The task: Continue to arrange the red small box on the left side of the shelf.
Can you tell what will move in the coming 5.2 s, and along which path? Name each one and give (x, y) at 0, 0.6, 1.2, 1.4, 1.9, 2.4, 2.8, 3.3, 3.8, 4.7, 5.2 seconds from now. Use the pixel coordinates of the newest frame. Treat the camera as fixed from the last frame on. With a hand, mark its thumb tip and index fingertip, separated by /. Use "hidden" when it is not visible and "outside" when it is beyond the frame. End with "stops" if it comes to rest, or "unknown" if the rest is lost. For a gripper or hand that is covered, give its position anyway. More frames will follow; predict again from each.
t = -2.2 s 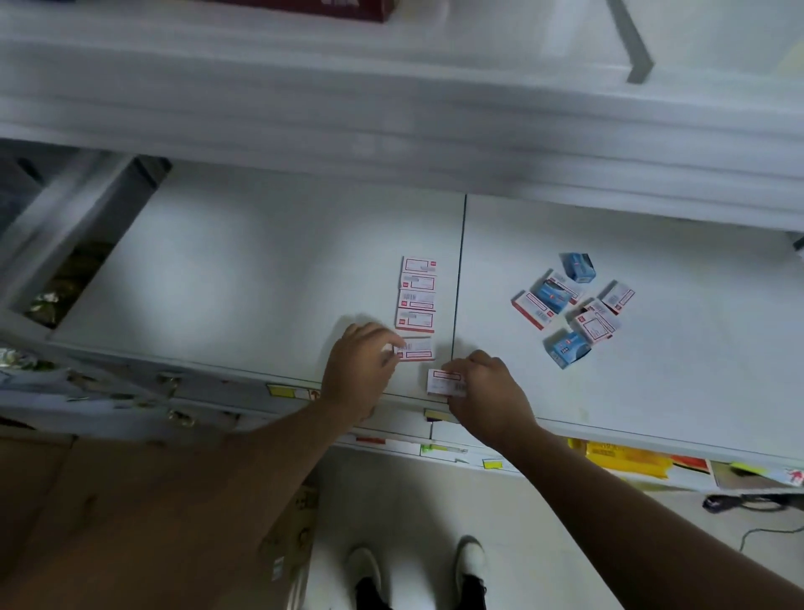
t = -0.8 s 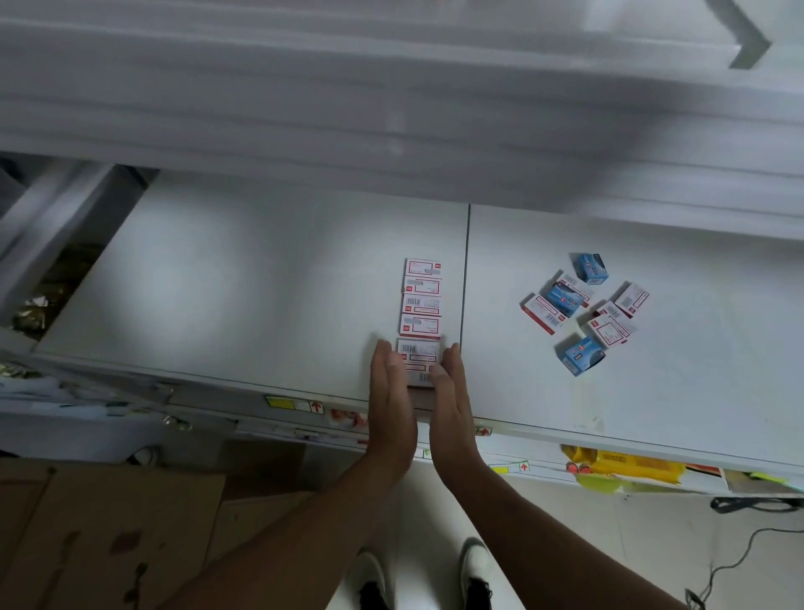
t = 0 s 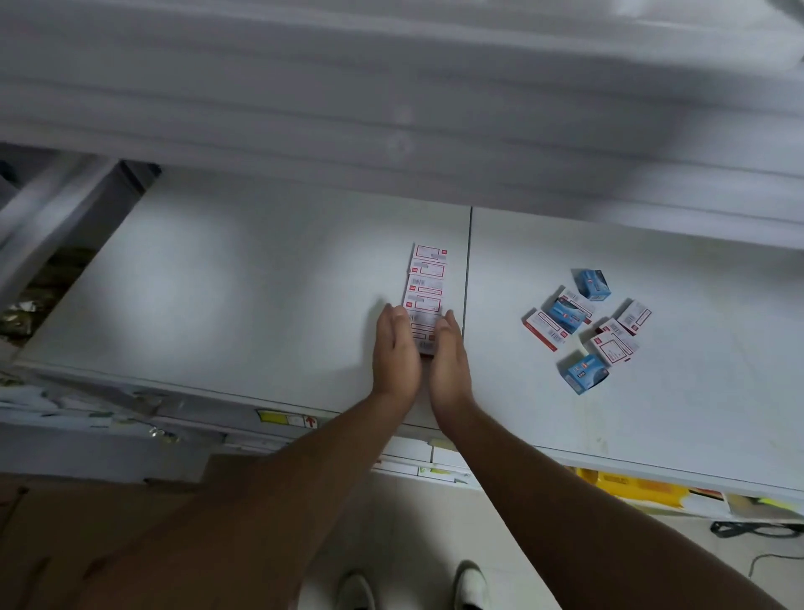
left hand: (403, 311)/(411, 304) (409, 339)/(392, 314) (436, 374)/(401, 347) (473, 385)/(435, 349) (518, 508)/(479, 457) (687, 605)/(632, 523) outside/(734, 552) outside/(782, 557) (773, 508)/(723, 437) (723, 421)/(683, 381) (692, 384)/(662, 345)
right hand: (440, 323)/(431, 308) (444, 344)/(451, 325) (497, 378)/(491, 341) (517, 397)/(507, 355) (578, 529)/(571, 463) outside/(765, 543) outside outside outside outside/(766, 397) (753, 395)/(719, 361)

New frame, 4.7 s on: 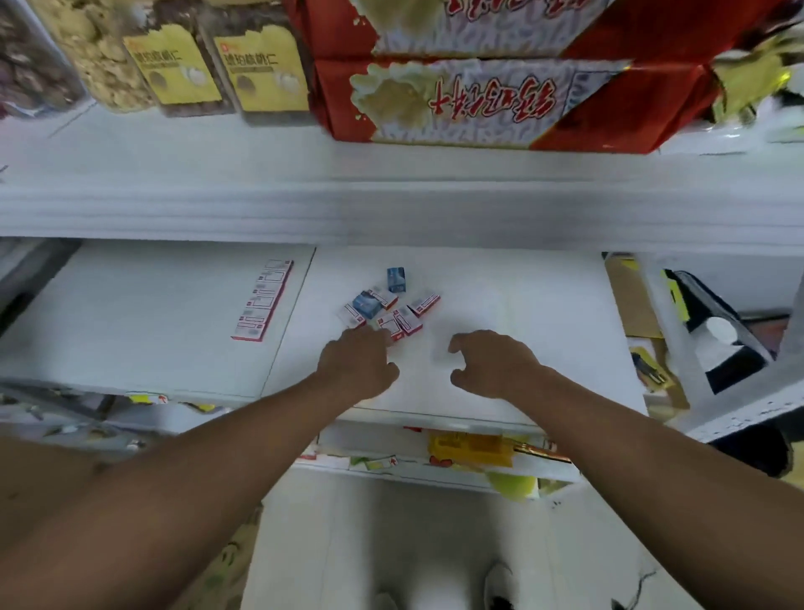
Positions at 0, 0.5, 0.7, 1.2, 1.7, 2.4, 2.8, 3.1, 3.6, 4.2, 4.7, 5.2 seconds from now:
small red and white box: (392, 328) (401, 326) (404, 325) (413, 323) (436, 345) (420, 365) (329, 419) (198, 551) outside outside (21, 596) (61, 515)
small red and white box: (425, 302) (425, 302) (425, 302) (427, 313) (462, 331) (471, 351) (383, 390) (282, 475) outside (137, 555) (121, 495) (142, 447)
left hand: (395, 362)/(387, 338) (410, 342)/(401, 316) (419, 319)/(403, 297) (412, 336)/(404, 309) (438, 348)/(436, 327) (429, 374)/(416, 347) (341, 427)/(318, 406) (219, 552)/(187, 533) outside outside (46, 595)/(19, 582) (79, 514)/(67, 498)
right hand: (454, 372)/(449, 345) (456, 347)/(447, 325) (438, 323)/(428, 294) (439, 316)/(429, 302) (470, 337)/(470, 320) (480, 358)/(472, 339) (388, 401)/(368, 375) (290, 493)/(272, 467) outside (134, 573)/(123, 547) (122, 501)/(113, 488) (137, 457)/(136, 434)

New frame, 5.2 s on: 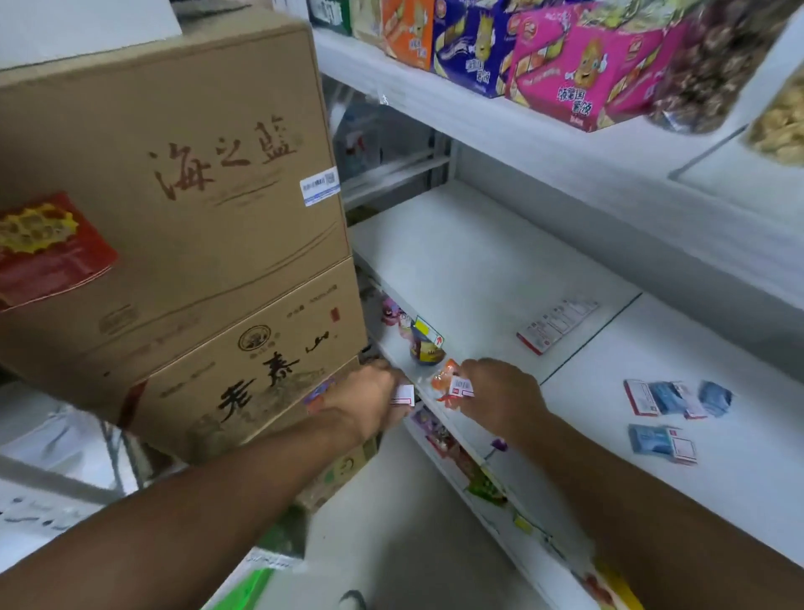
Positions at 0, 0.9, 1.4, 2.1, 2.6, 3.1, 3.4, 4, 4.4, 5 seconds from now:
small red and white box: (584, 306) (584, 306) (584, 306) (584, 306) (584, 306) (584, 306) (584, 306) (586, 290) (591, 285) (592, 286)
small red and white box: (575, 311) (575, 311) (575, 311) (575, 311) (575, 311) (575, 311) (575, 311) (577, 298) (583, 291) (583, 293)
small red and white box: (567, 317) (567, 317) (567, 317) (567, 317) (567, 317) (567, 317) (567, 317) (568, 305) (575, 299) (574, 300)
small red and white box: (557, 323) (557, 323) (557, 323) (557, 323) (557, 323) (557, 323) (557, 323) (559, 313) (565, 308) (566, 308)
small red and white box: (546, 331) (546, 331) (546, 331) (546, 331) (546, 331) (546, 331) (546, 331) (549, 321) (556, 315) (557, 316)
small red and white box: (535, 340) (535, 340) (535, 340) (535, 340) (535, 340) (535, 340) (535, 340) (540, 330) (547, 324) (548, 324)
small red and white box: (402, 395) (497, 360) (520, 346) (517, 340) (518, 338) (518, 338) (519, 341) (530, 335) (539, 332) (538, 333)
small red and white box: (461, 386) (557, 389) (557, 394) (521, 374) (501, 358) (507, 345) (507, 351) (521, 343) stops
left hand: (408, 403)/(401, 382) (499, 374)/(497, 358) (527, 359)/(528, 341) (494, 336)/(506, 331) (474, 346)/(485, 348) (489, 339)/(494, 330) (502, 328)/(508, 327) (523, 316)/(535, 319) (529, 312)/(540, 316) (518, 316)/(516, 303)
right hand: (460, 394)/(464, 374) (554, 397)/(561, 384) (552, 401)/(560, 391) (515, 379)/(526, 368) (495, 363)/(508, 352) (521, 347)/(529, 335) (518, 353)/(544, 348) (533, 336)/(556, 332) (536, 329)/(555, 318) (535, 337)/(551, 332)

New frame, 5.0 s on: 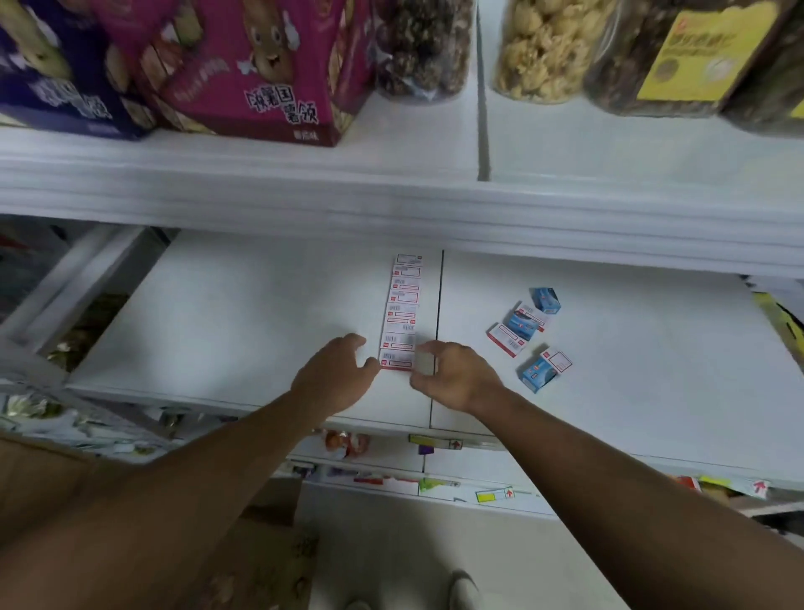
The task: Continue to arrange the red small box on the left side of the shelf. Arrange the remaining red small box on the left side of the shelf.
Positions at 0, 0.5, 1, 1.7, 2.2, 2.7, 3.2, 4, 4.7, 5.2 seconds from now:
left hand: (378, 356)/(365, 338) (405, 366)/(382, 363) (467, 404)/(446, 388) (545, 566)/(521, 534) (637, 566)/(598, 522) (672, 558)/(626, 513) (597, 448)/(569, 416) (540, 399)/(522, 380) (513, 373)/(501, 358) (496, 348)/(505, 324)
right hand: (410, 371)/(416, 349) (446, 365)/(450, 344) (530, 411)/(529, 390) (621, 592)/(622, 542) (757, 599)/(735, 547) (783, 577)/(747, 517) (670, 473)/(652, 434) (607, 377)/(604, 377) (555, 328)/(553, 325) (541, 321)/(545, 318)

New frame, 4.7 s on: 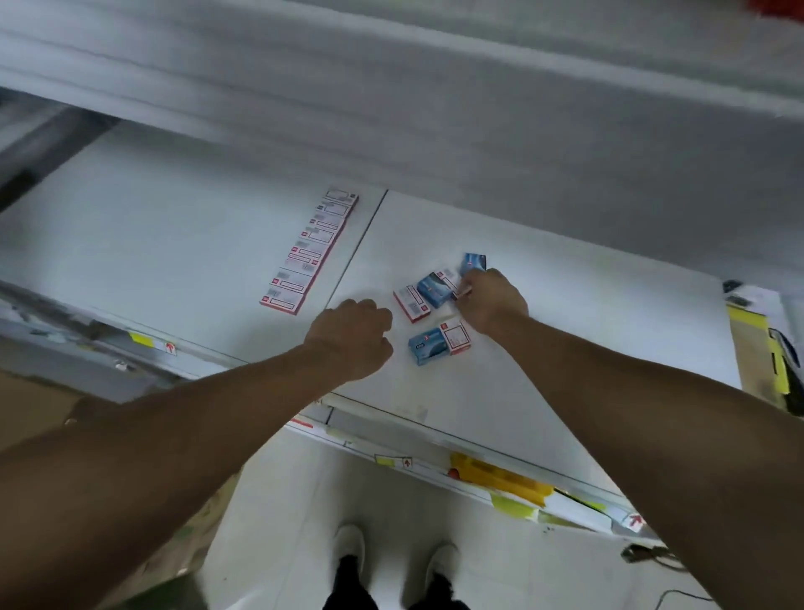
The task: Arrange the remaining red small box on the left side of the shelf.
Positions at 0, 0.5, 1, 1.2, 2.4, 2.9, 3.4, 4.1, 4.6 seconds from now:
small red and white box: (412, 302) (415, 304) (415, 311) (399, 309) (61, 483) outside outside (93, 402) (214, 333)
small red and white box: (454, 282) (455, 277) (485, 307) (487, 304) (153, 434) outside outside (190, 375) (271, 350)
left hand: (386, 334)/(386, 316) (388, 305)/(408, 280) (399, 306)/(415, 288) (395, 310)/(395, 290) (32, 510)/(38, 472) outside outside (87, 416)/(85, 394) (212, 341)/(218, 317)
right hand: (464, 296)/(466, 293) (454, 286)/(463, 283) (480, 317)/(491, 305) (488, 317)/(494, 303) (144, 482)/(155, 431) outside outside (170, 400)/(196, 373) (271, 367)/(278, 347)

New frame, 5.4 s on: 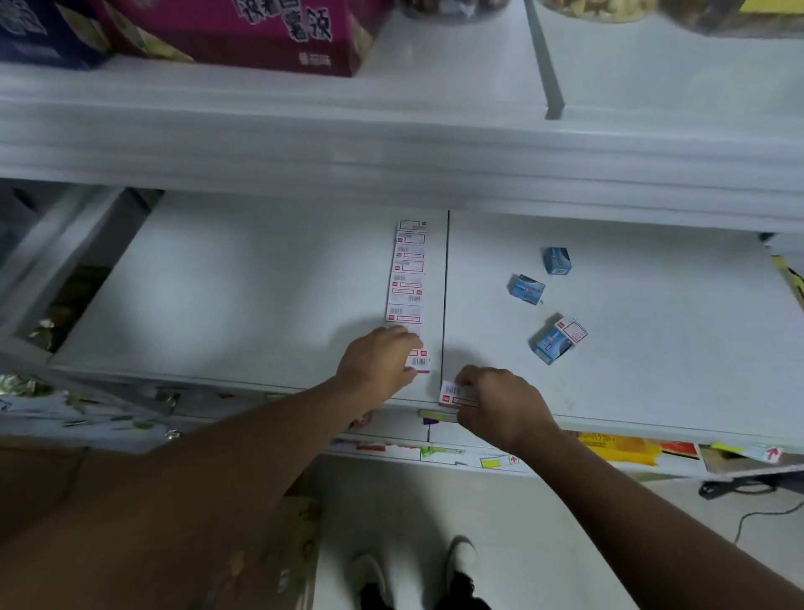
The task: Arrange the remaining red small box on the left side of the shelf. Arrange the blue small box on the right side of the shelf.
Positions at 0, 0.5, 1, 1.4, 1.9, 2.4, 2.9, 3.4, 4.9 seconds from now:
small red and white box: (412, 225) (412, 225) (412, 225) (412, 225) (410, 223) (410, 213) hidden hidden (516, 316)
small red and white box: (411, 238) (411, 238) (411, 238) (411, 238) (409, 237) (409, 225) hidden hidden (510, 331)
small red and white box: (410, 252) (410, 252) (410, 252) (410, 252) (410, 250) (411, 238) (410, 230) stops
small red and white box: (408, 265) (408, 265) (408, 265) (408, 265) (409, 265) (410, 252) (409, 242) stops
small red and white box: (407, 280) (407, 280) (407, 280) (407, 280) (407, 280) (409, 266) (406, 255) stops
small red and white box: (406, 296) (406, 296) (406, 296) (406, 296) (405, 295) (407, 281) (406, 272) stops
small red and white box: (404, 314) (404, 314) (404, 314) (404, 314) (404, 312) (405, 297) stops
small red and white box: (404, 330) (404, 330) (404, 330) (404, 330) (403, 331) (403, 315) stops
small red and white box: (415, 360) (399, 355) (397, 353) (397, 353) (398, 349) (400, 332) stops
small red and white box: (457, 394) (427, 391) (394, 382) (396, 380) (397, 367) (399, 351) stops
left hand: (416, 364)/(419, 336) (372, 371)/(373, 363) (358, 405)/(363, 398) (347, 371)/(348, 359) (363, 349)/(374, 344) (370, 331)/(384, 326) (390, 350)/(382, 329) (432, 311)/(410, 284) (577, 497)/(556, 442)
right hand: (460, 406)/(456, 382) (426, 404)/(425, 375) (404, 400)/(403, 368) (424, 385)/(424, 363) (416, 361)/(416, 343) (417, 340)/(409, 327) (434, 358)/(443, 341) (479, 320)/(482, 298) (696, 543)/(694, 474)

